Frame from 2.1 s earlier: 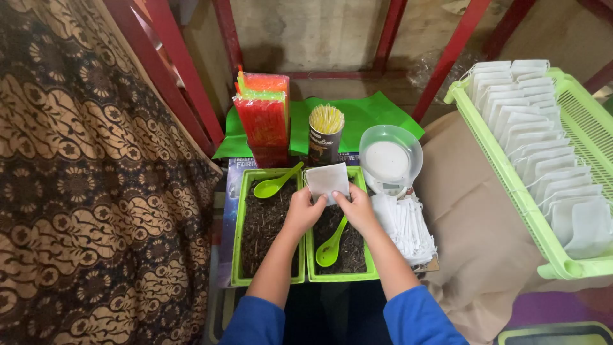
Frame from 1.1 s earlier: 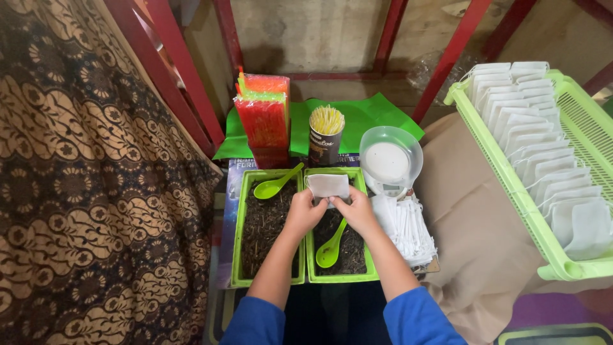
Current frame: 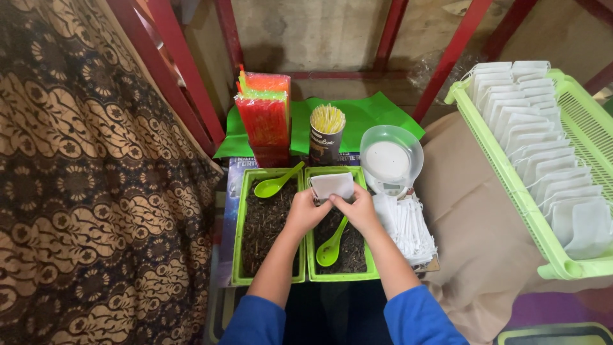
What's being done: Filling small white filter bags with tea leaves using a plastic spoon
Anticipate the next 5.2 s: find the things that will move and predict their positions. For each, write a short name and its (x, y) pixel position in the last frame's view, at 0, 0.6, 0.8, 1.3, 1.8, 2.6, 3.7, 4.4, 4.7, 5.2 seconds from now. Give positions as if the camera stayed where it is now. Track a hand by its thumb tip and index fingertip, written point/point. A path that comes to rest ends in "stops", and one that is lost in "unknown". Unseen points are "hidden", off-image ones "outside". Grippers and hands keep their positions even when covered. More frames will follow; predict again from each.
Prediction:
white filter tea bag: (332, 187) (334, 185) (335, 185) (335, 183) (335, 181) (334, 179) (338, 180) (329, 181) stops
left hand: (332, 196)/(330, 197) (335, 203)/(333, 198) (337, 204)/(332, 199) (332, 203)/(327, 201) (326, 196)/(321, 197) (323, 194)/(318, 197) (323, 193)/(317, 195) (339, 202)/(329, 185) stops
right hand: (330, 196)/(336, 190) (335, 195)/(341, 186) (334, 195)/(340, 185) (333, 194)/(339, 184) (333, 197)/(336, 184) (335, 193)/(339, 184) (346, 186)/(349, 186) (340, 188)/(333, 184) (343, 187)/(329, 184) (329, 196)/(341, 171)

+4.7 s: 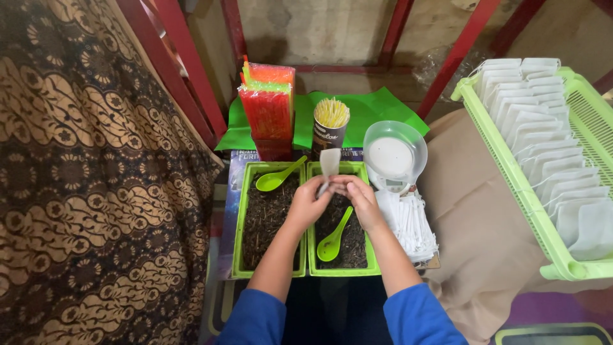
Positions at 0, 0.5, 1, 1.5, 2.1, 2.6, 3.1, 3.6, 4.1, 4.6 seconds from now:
right hand: (348, 181)/(333, 178) (333, 190)/(346, 166) (338, 186)/(340, 180) (337, 186)/(339, 182) (338, 184)/(335, 183) (338, 184)/(337, 184) (338, 185)/(337, 188) (337, 185)/(337, 184) (331, 191)/(334, 187) (336, 188)/(337, 183)

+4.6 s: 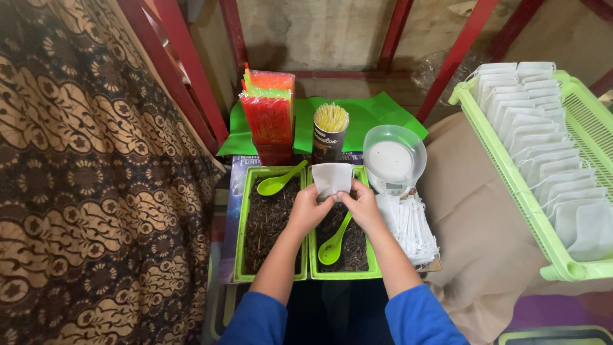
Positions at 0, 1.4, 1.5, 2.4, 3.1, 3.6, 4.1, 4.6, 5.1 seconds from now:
left hand: (333, 198)/(332, 191) (333, 197)/(329, 190) (333, 197)/(330, 189) (333, 198)/(330, 189) (334, 198)/(330, 190) (333, 200)/(332, 192) (333, 199)/(333, 194) (334, 201)/(329, 190) (335, 200)/(325, 181)

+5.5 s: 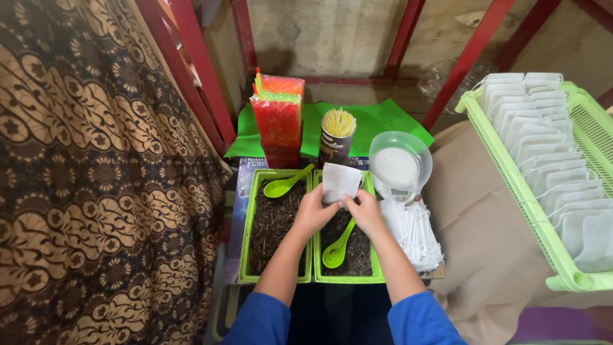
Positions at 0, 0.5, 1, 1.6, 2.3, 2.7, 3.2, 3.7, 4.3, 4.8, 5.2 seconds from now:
left hand: (341, 203)/(328, 180) (340, 207)/(331, 200) (341, 200)/(333, 187) (336, 200)/(335, 193) stops

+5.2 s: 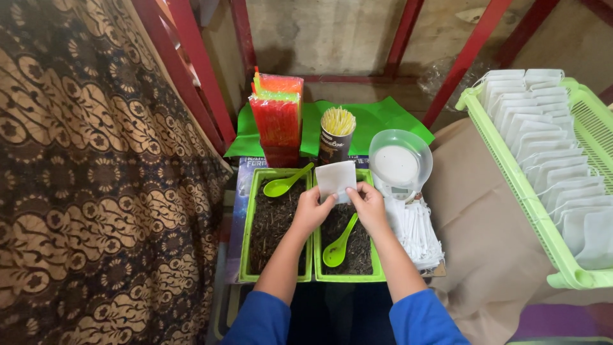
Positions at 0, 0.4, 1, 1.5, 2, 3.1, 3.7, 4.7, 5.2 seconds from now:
white filter tea bag: (336, 181) (338, 181) (343, 181) (393, 160) (408, 164) stops
left hand: (334, 198)/(335, 192) (329, 190)/(332, 186) (339, 197)/(331, 199) (342, 211)/(336, 212) (344, 211)/(332, 219) (345, 208)/(334, 221) (344, 209)/(337, 220) (346, 211)/(336, 221) (346, 213)/(336, 221)
right hand: (349, 189)/(350, 191) (349, 188)/(351, 190) (356, 189)/(369, 177) (400, 175)/(405, 157) (382, 202)/(382, 188) (410, 215)/(401, 205) (414, 218)/(401, 205) (437, 186)/(439, 178) (425, 157)/(431, 158)

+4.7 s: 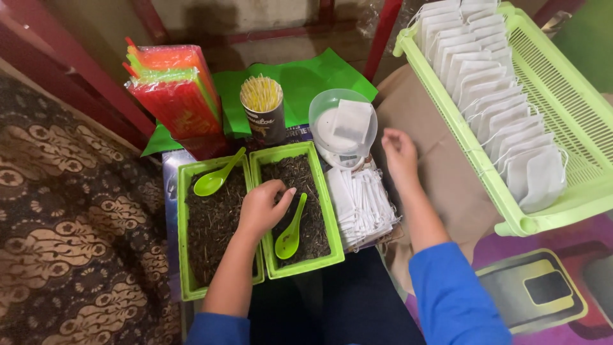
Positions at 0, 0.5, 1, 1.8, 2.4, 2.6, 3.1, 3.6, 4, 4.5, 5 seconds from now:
white filter tea bag: (351, 121) (353, 121) (351, 116) (317, 158) (283, 182) (284, 181) (286, 182) (287, 181) (292, 183) (292, 189) (292, 189)
left hand: (292, 188)/(284, 201) (293, 190)/(284, 201) (292, 188)/(284, 201) (306, 203)/(287, 168) (288, 185)/(291, 174) (288, 185)/(292, 177) (287, 186)/(290, 180) (288, 186)/(291, 180) (286, 186)/(289, 178) (287, 193)/(291, 181) (292, 194)/(290, 190)
right hand: (385, 139)/(387, 129) (370, 109)/(376, 109) (372, 98)/(374, 100) (316, 126)/(318, 126) (371, 174)/(362, 172) (370, 171)/(360, 164) (367, 175)/(356, 166) (367, 180)/(356, 165) (369, 178)/(357, 165) (381, 166)/(369, 160) (300, 189)/(287, 183)

